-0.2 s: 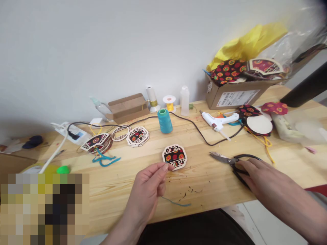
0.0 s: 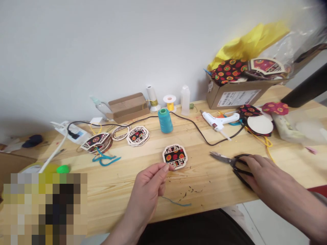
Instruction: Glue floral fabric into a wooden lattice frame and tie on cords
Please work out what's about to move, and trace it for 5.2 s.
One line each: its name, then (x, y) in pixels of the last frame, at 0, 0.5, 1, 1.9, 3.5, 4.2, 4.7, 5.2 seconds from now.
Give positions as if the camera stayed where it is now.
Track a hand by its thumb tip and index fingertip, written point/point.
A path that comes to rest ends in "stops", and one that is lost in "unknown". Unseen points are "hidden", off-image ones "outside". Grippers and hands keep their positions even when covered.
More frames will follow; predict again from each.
black-handled scissors: (237, 165) (227, 195) (206, 190) (200, 187) (251, 164) stops
thin teal thread bundle: (167, 199) (166, 198) (166, 198) (167, 198) (173, 201) (175, 200) (176, 200) (173, 199)
left hand: (171, 164)/(174, 169) (169, 164)/(174, 169) (171, 168)/(177, 172) (171, 170)/(176, 172) (164, 168)/(175, 157) (181, 176)/(186, 173) (181, 176)/(182, 185) (175, 172)/(175, 180)
right hand: (242, 171)/(238, 160) (219, 203)/(216, 189) (200, 205)/(209, 204) (193, 203)/(208, 203) (175, 175)/(175, 179) (182, 170)/(183, 179) (200, 155)/(200, 162) (205, 168)/(202, 172)

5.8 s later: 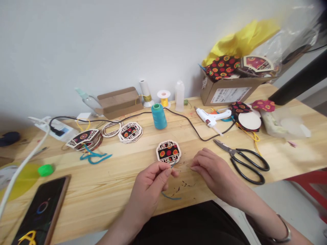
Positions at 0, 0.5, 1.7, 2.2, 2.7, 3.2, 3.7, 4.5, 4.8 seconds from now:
thin teal thread bundle: (166, 195) (167, 197) (163, 188) (167, 185) (169, 185) (170, 186) (177, 171) (189, 154) (192, 152)
left hand: (171, 169)/(174, 173) (176, 172)/(181, 175) (163, 162)/(166, 161) (170, 167)/(172, 176) (172, 168)/(174, 177) (174, 169)/(173, 181) (175, 173)/(180, 176) (170, 172)/(175, 175) (143, 155)/(138, 144)
right hand: (195, 163)/(193, 171) (193, 158)/(190, 165) (171, 173)/(171, 175) (173, 162)/(173, 167) (173, 163)/(177, 169) (173, 167)/(173, 169) (181, 160)/(182, 164) (203, 147)/(207, 153) (206, 146)/(208, 152)

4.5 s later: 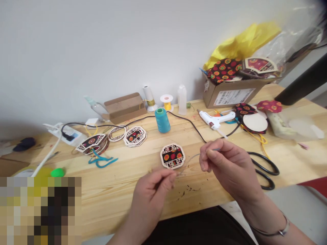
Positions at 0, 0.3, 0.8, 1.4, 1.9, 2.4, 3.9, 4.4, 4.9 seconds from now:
black-handled scissors: (261, 167) (261, 167) (261, 167) (261, 167) (261, 167) (261, 167) (232, 177) (206, 184) (197, 181)
thin teal thread bundle: (193, 157) (196, 156) (184, 176) (173, 189) (172, 201) (171, 203) (171, 197) stops
left hand: (175, 176)/(179, 179) (148, 158)/(143, 148) (181, 178)/(188, 197) (174, 168)/(178, 175) (170, 167)/(175, 171) (172, 166)/(176, 170) (168, 164)/(173, 167) (169, 168)/(175, 170) (173, 171)/(179, 173)
right hand: (207, 151)/(211, 157) (210, 150)/(212, 156) (190, 205)/(186, 218) (183, 238)/outside outside outside (225, 182)/(226, 175) (199, 199)/(211, 192) (191, 200)/(200, 192)

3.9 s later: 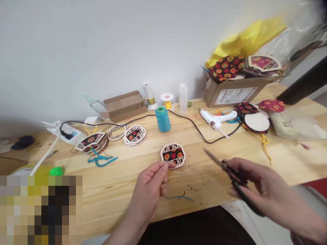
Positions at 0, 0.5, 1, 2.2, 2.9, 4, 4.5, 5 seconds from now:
black-handled scissors: (236, 178) (210, 184) (200, 181) (242, 166) stops
thin teal thread bundle: (172, 197) (171, 198) (172, 199) (172, 198) (180, 197) (175, 198) (173, 197) (169, 186)
left hand: (169, 163)/(174, 167) (170, 167)/(176, 170) (174, 171)/(180, 173) (149, 160)/(173, 154) (164, 166)/(179, 158) (178, 173)/(179, 183) (175, 170)/(176, 179) (166, 154)/(171, 160)
right hand: (227, 182)/(228, 175) (201, 199)/(213, 192) (193, 200)/(202, 192) (224, 162)/(217, 159) (176, 175)/(179, 178) (197, 152)/(196, 157) (200, 160)/(198, 165) (194, 149)/(194, 155)

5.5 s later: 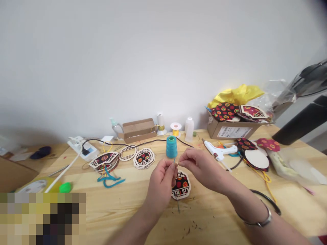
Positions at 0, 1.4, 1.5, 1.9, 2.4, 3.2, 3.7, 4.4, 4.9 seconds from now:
thin teal thread bundle: (176, 184) (169, 165) (170, 165) (177, 198) (183, 203) (198, 183) (201, 180) (183, 184) (182, 186)
left hand: (177, 162)/(176, 170) (170, 164)/(175, 172) (172, 165)/(177, 171) (176, 179)/(179, 181) (182, 185)/(183, 187) (203, 179)/(203, 182) (204, 177)/(204, 181) (184, 183)/(186, 188) (184, 187)/(186, 193)

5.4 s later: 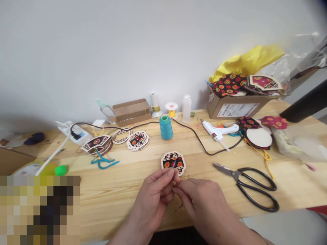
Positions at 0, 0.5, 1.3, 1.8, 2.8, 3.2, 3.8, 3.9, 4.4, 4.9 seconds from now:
thin teal thread bundle: (175, 167) (174, 168) (180, 176) (181, 178) (196, 168) (194, 161) (182, 182) (179, 184) (173, 200) (172, 214)
left hand: (176, 171)/(176, 175) (176, 172)/(177, 177) (181, 176)/(183, 184) (182, 177)/(181, 189) (170, 171)/(175, 173) (147, 161)/(139, 142) (183, 186)/(184, 205) (185, 188)/(190, 197) (176, 176)/(180, 182) (176, 176)/(180, 180)
right hand: (179, 188)/(180, 197) (184, 186)/(181, 177) (179, 170)/(182, 176) (181, 179)/(176, 174) (230, 163)/(237, 172) (208, 155)/(211, 162) (184, 220)/(179, 233) (185, 225)/(178, 238) outside outside

